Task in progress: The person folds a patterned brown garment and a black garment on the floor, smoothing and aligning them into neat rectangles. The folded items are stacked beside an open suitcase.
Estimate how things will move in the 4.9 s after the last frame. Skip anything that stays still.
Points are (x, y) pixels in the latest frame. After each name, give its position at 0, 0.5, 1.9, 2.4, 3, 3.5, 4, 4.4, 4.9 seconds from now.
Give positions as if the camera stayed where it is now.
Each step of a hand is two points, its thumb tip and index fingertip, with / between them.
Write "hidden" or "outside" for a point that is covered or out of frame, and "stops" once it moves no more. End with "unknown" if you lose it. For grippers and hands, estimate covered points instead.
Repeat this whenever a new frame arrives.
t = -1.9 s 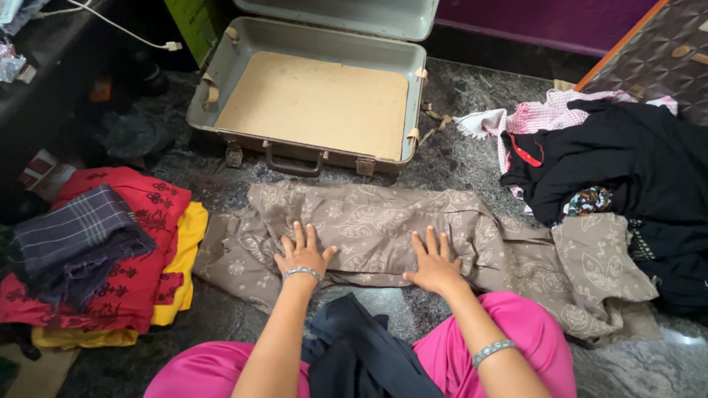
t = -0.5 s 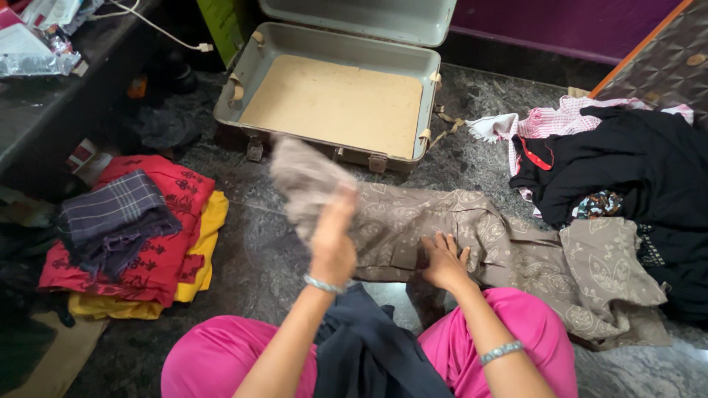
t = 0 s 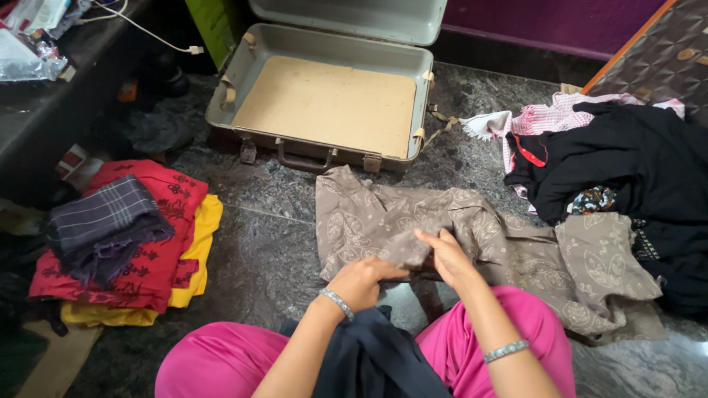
brown leaf-patterned garment: (465, 235) (452, 234) (425, 237) (424, 238) (403, 232) (422, 234) (429, 232) (435, 233) (439, 236)
left hand: (372, 286)/(405, 275) (264, 212)/(254, 203) (310, 234)/(315, 216) (319, 247)/(323, 233) (389, 265)/(397, 256) (278, 241)/(276, 233) (295, 212)/(295, 184) (335, 239)/(344, 225) (345, 265)/(343, 232)
right hand: (419, 232)/(424, 224) (310, 225)/(318, 218) (416, 271)/(403, 248) (452, 252)/(464, 205) (389, 281)/(385, 268) (423, 283)/(395, 262) (448, 224)/(444, 205) (434, 242)/(451, 218) (446, 237)/(453, 218)

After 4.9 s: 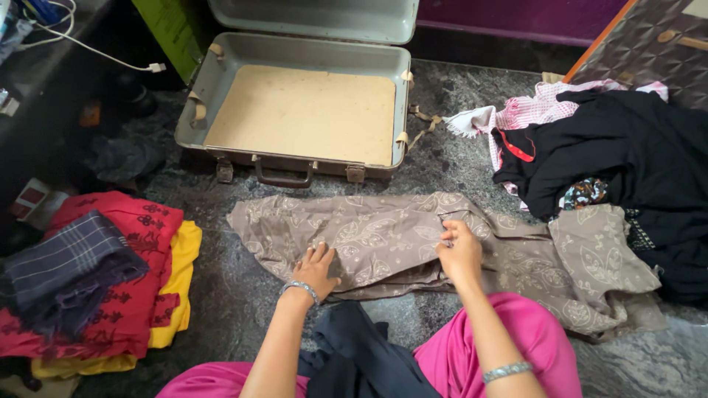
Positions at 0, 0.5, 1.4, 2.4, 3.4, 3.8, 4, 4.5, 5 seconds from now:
brown leaf-patterned garment: (431, 245) (431, 241) (439, 241) (431, 253) (418, 253) stops
left hand: (337, 284)/(332, 249) (339, 300)/(337, 243) (314, 272)/(305, 237) (345, 269)/(328, 243) (334, 276)/(312, 242) (339, 271)/(307, 242) stops
right hand: (439, 246)/(446, 226) (417, 259)/(448, 236) (359, 223)/(368, 193) (389, 261)/(414, 231) (354, 282)/(358, 245) (354, 282)/(359, 244) (352, 265)/(358, 231) (344, 274)/(349, 239) (345, 274)/(349, 241)

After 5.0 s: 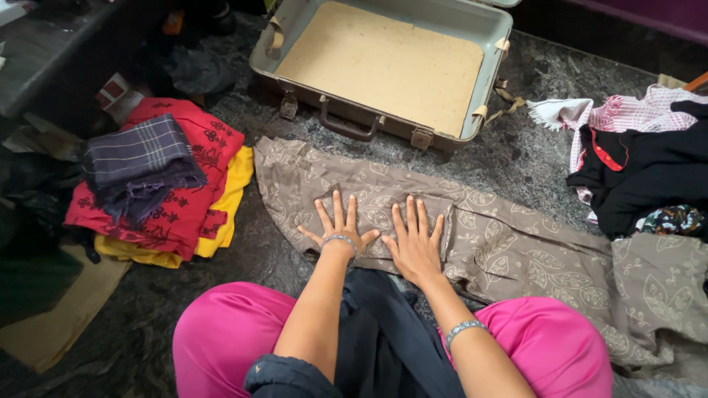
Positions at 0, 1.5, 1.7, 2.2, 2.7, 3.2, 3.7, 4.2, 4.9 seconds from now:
brown leaf-patterned garment: (465, 235) (462, 231) (464, 230) (463, 227) (464, 232) (458, 238) (449, 237) (449, 236) (484, 247)
left hand: (380, 234)/(352, 196) (383, 235)/(351, 195) (382, 234)/(350, 194) (381, 234)/(349, 195) (334, 218)/(312, 190) (302, 215)/(283, 218) (279, 205)/(269, 199) (318, 193)/(314, 166) (341, 218)/(327, 209)
right hand: (384, 237)/(396, 205) (383, 238)/(396, 203) (382, 237)/(396, 201) (381, 237)/(394, 200) (377, 242)/(391, 206) (361, 252)/(374, 216) (357, 241)/(364, 208) (356, 246)/(366, 210) (374, 262)/(370, 251)

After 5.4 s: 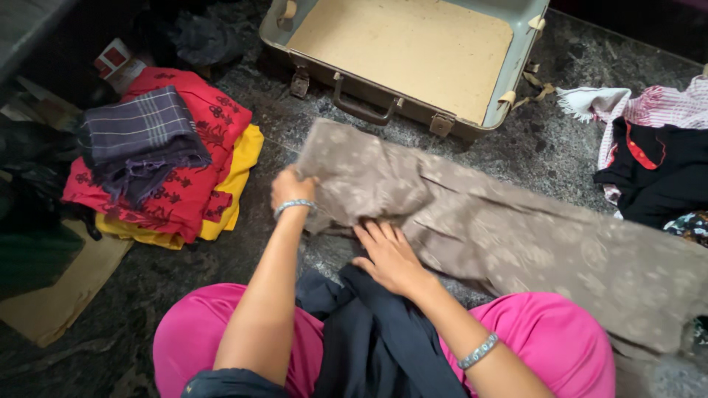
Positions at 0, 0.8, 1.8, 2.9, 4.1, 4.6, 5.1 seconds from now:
brown leaf-patterned garment: (481, 227) (449, 212) (444, 211) (445, 210) (450, 216) (453, 214) (491, 227)
left hand: (316, 180)/(300, 169) (379, 203)/(370, 175) (364, 194)/(358, 172) (421, 252)/(425, 211) (289, 173)/(251, 161) (295, 156)/(279, 141) (461, 236)/(464, 217)
right hand: (356, 259)/(359, 226) (415, 277)/(413, 214) (476, 248)/(464, 241) (472, 236)/(489, 201) (401, 216)/(414, 177) (377, 237)/(377, 208) (463, 194)/(454, 202)

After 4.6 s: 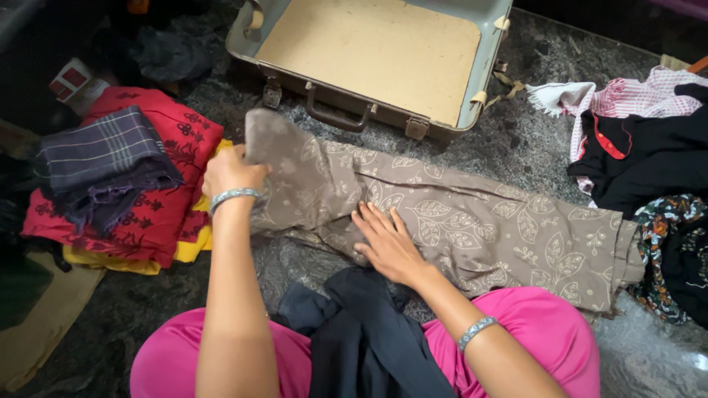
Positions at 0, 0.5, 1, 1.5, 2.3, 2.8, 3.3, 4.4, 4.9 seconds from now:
brown leaf-patterned garment: (431, 216) (470, 226) (481, 221) (437, 213) (400, 211) (396, 213) (397, 211) (401, 209) (407, 203)
left hand: (267, 169)/(250, 155) (441, 238)/(442, 218) (365, 200)/(340, 190) (319, 193)/(306, 188) (397, 224)/(397, 191) (427, 266)/(443, 255) (452, 268)/(448, 264) (396, 246)/(403, 221) (378, 265)/(376, 217)
right hand: (358, 244)/(356, 214) (440, 194)/(432, 203) (459, 196)/(493, 174) (407, 223)/(422, 179) (513, 250)/(529, 238) (508, 258)/(519, 260) (543, 234)/(541, 234) (485, 245)/(502, 221) (385, 265)/(400, 215)

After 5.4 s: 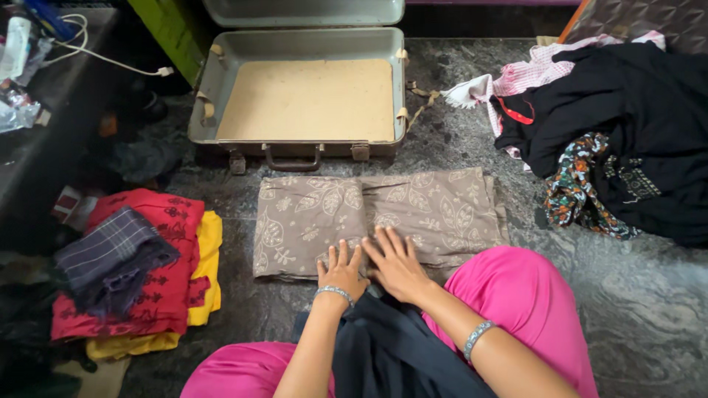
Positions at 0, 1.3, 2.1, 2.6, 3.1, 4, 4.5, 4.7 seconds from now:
brown leaf-patterned garment: (376, 223) (376, 226) (345, 231) (371, 231) (384, 226) (385, 234) (340, 218) (268, 208)
left hand: (370, 283)/(357, 244) (288, 241)/(256, 233) (256, 220)/(245, 211) (417, 260)/(417, 238) (334, 226)/(319, 226) (341, 221)/(347, 231) (313, 226)/(306, 209) (241, 230)/(234, 215)
right hand: (372, 274)/(367, 240) (375, 265)/(391, 226) (359, 268)/(357, 252) (405, 217)/(408, 212) (419, 222)/(422, 193) (410, 226)/(419, 226) (368, 214)/(371, 200) (306, 188)/(310, 165)

